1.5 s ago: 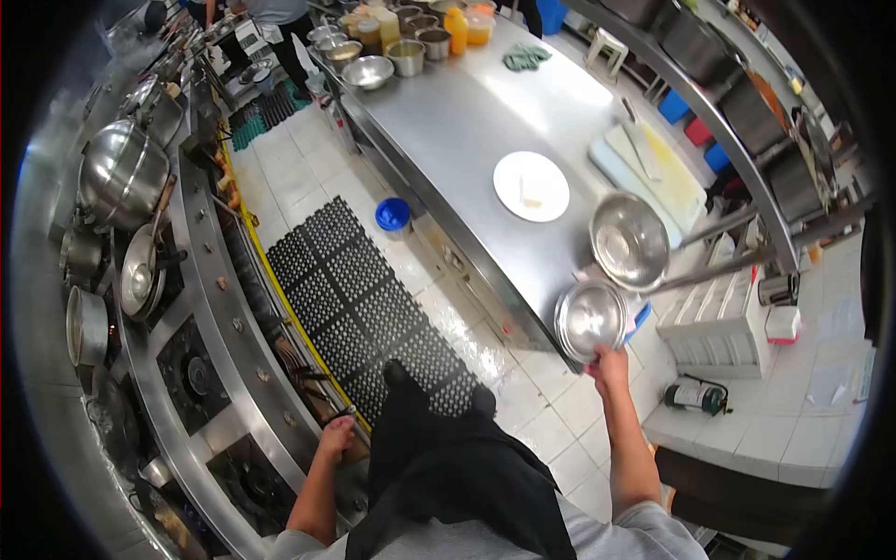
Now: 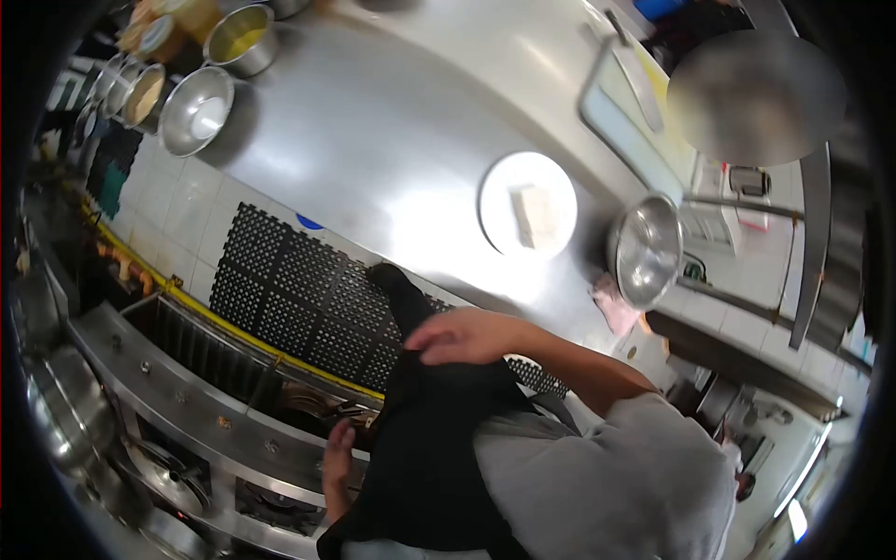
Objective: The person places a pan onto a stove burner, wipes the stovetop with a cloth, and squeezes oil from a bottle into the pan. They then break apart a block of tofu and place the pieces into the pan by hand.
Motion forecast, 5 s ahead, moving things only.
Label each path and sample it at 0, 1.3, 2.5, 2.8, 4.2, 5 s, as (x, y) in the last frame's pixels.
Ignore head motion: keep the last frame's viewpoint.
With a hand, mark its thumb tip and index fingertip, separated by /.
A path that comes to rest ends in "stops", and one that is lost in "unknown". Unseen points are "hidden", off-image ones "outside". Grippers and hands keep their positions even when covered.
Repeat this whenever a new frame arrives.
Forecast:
pink cloth: (612, 304) (567, 335) (622, 293) (582, 311) (563, 341) (560, 342)
small black frying pan: hidden hidden hidden (398, 432) (481, 542) (474, 547)
left hand: (349, 430)/(349, 423) (444, 458)/(446, 455) (396, 446)/(404, 443) (435, 451)/(445, 451) (537, 531)/(543, 526) (500, 540)/(503, 532)
right hand: (428, 359)/(412, 346) (551, 344)/(569, 340) (599, 302)/(610, 287) (564, 327)/(577, 318) (552, 360)/(565, 324) (550, 365)/(563, 329)

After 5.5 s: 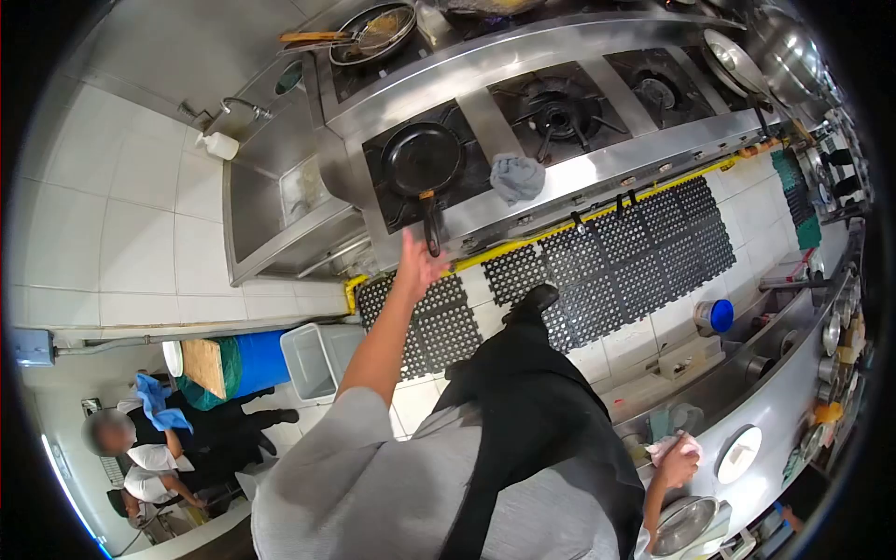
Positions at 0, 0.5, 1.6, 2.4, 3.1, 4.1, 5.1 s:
pink cloth: (673, 448) (685, 453) (745, 408) (784, 392) stops
green long-neck lighter: hidden hidden hidden hidden (819, 266) (473, 182) (581, 220)
left hand: (406, 229)/(438, 243) (450, 334)/(443, 343) (705, 266)/(698, 266) (686, 222)/(681, 222) (577, 286)/(566, 298) (493, 247)/(489, 247) (468, 285)/(470, 286)
right hand: (682, 439)/(693, 454) (685, 456)/(693, 462) (750, 405)/(759, 409) unknown

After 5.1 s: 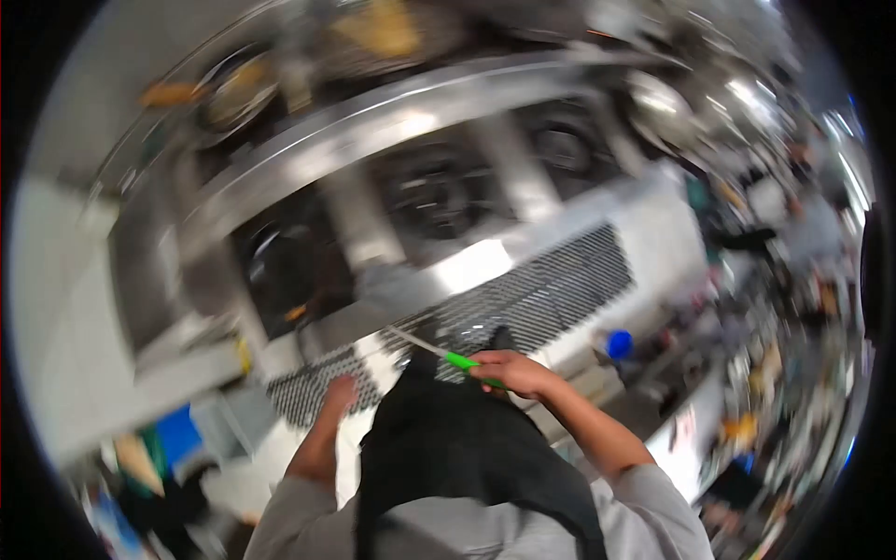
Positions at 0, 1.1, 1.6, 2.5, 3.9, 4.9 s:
green long-neck lighter: (455, 358) (801, 455) hidden hidden hidden hidden
gray cloth: (389, 287) (389, 287) (389, 287) (389, 287) (228, 284) (294, 353)
left hand: (355, 377)/(358, 375) (439, 326)/(438, 333) (480, 335)/(472, 336) unknown
right hand: (473, 373)/(464, 369) (795, 458)/(801, 461) (781, 440)/(784, 443) (571, 331)/(573, 318) (235, 307)/(234, 298) (296, 373)/(276, 363)

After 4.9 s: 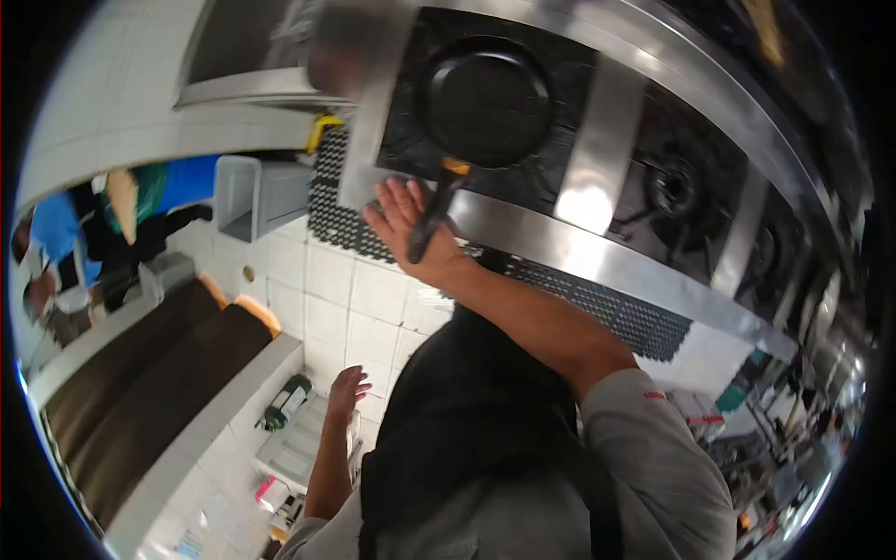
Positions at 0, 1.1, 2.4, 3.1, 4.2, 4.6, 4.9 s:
pink cloth: (602, 514) (602, 514) (602, 514) (602, 514) (602, 514) (602, 515) (582, 532)
gray cloth: (406, 207) (637, 46) (729, 284) (729, 284) (729, 284) hidden hidden
left hand: (357, 373)/(360, 369) (361, 358)/(363, 356) (394, 222)/(420, 219) (483, 302)/(477, 307) (649, 340)/(637, 334) (706, 383)/(698, 375) (714, 381)/(709, 371)
right hand: (393, 236)/(376, 207) (620, 67)/(614, 41) (593, 398)/(595, 392) (606, 426)/(612, 417) (611, 519)/(607, 517) (610, 523)/(593, 528) (591, 536)/(576, 544)

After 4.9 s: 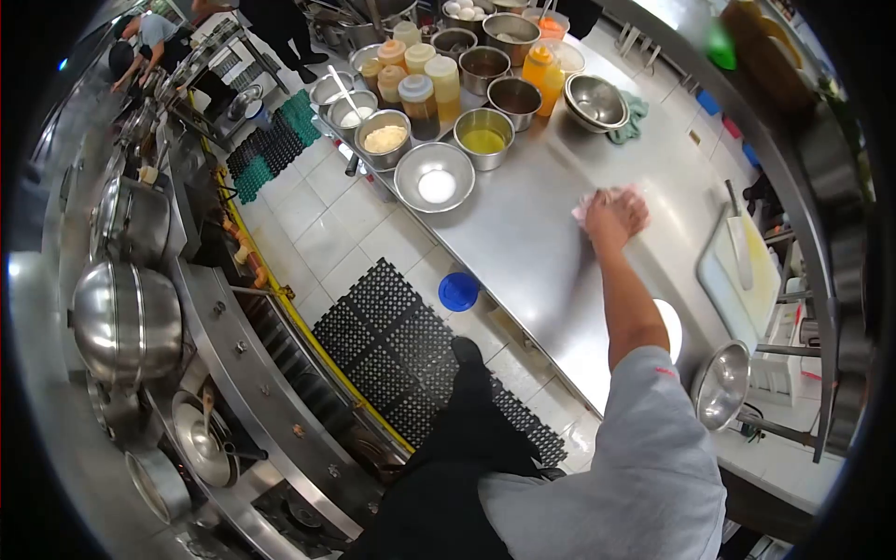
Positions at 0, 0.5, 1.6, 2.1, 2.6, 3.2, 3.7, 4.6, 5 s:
pink cloth: (609, 210) (508, 229) (664, 266) (700, 313) (667, 373) (637, 388) (700, 451) (746, 389) (732, 433)
white plate with tofu block: (668, 332) (668, 332) (668, 332) (646, 338) (564, 275) stops
steel colander bowl: (721, 386) (721, 386) (721, 386) (721, 386) (721, 386) (721, 386) (727, 391) (681, 335) (709, 361)
left hand: (372, 508)/(376, 508) (354, 424)/(358, 423) (542, 350)/(541, 348) (622, 321)/(616, 312) (531, 262)/(522, 254) (514, 387)/(511, 385) (709, 395)/(692, 390) (649, 344)/(640, 340) (687, 358)/(676, 358)
right hand: (600, 195)/(629, 189) (490, 265)/(504, 223) (659, 252)/(680, 254) (696, 299)/(716, 309) (647, 371)/(673, 361) (598, 373)/(627, 358) (677, 446)/(697, 441) (721, 362)/(739, 370) (715, 415)/(727, 417)

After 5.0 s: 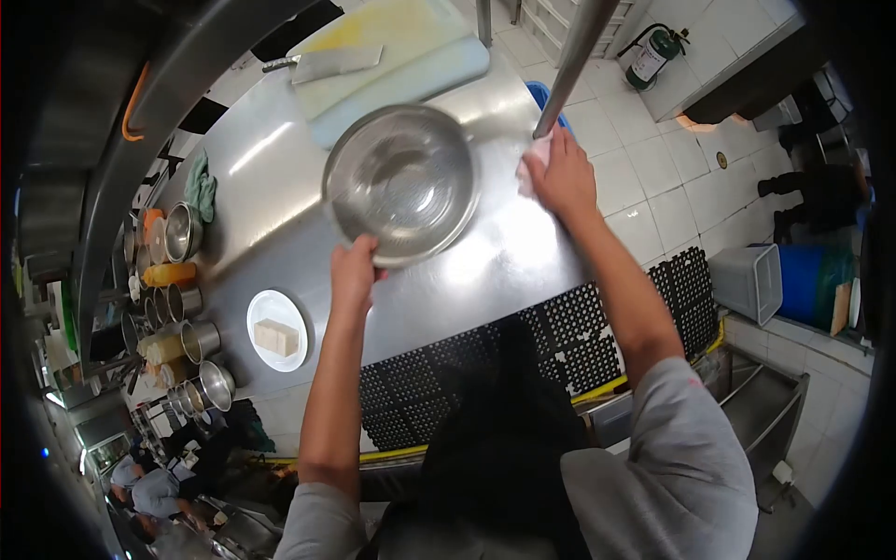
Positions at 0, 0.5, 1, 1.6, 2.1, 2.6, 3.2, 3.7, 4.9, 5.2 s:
pink cloth: (546, 161) (536, 229) (425, 238) (325, 452) hidden hidden hidden hidden hidden hidden
small black frying pan: hidden hidden hidden hidden hidden hidden hidden (670, 523) (686, 526) outside
steel colander bowl: (402, 183) (458, 105) (447, 115) (447, 115) hidden hidden hidden hidden hidden hidden
white paper towel: hidden hidden hidden (67, 315) (67, 315) (73, 289) (59, 318) (316, 481) (540, 545) outside
left hand: (369, 236)/(372, 245) (439, 151)/(452, 166) (391, 455)/(399, 447) (476, 488)/(481, 483) (428, 517)/(431, 513) (436, 524)/(441, 520) (444, 532)/(448, 526) (541, 482)/(541, 473) (681, 510)/(679, 504) (668, 541)/(665, 532)
right hand: (532, 159)/(558, 129) (532, 233)/(561, 197) (456, 230)/(462, 184) (276, 454)/(244, 422) (66, 392)/(59, 376) (66, 278)/(64, 268) (42, 306)/(41, 297) (309, 488)/(309, 488) (539, 553)/(544, 553) outside

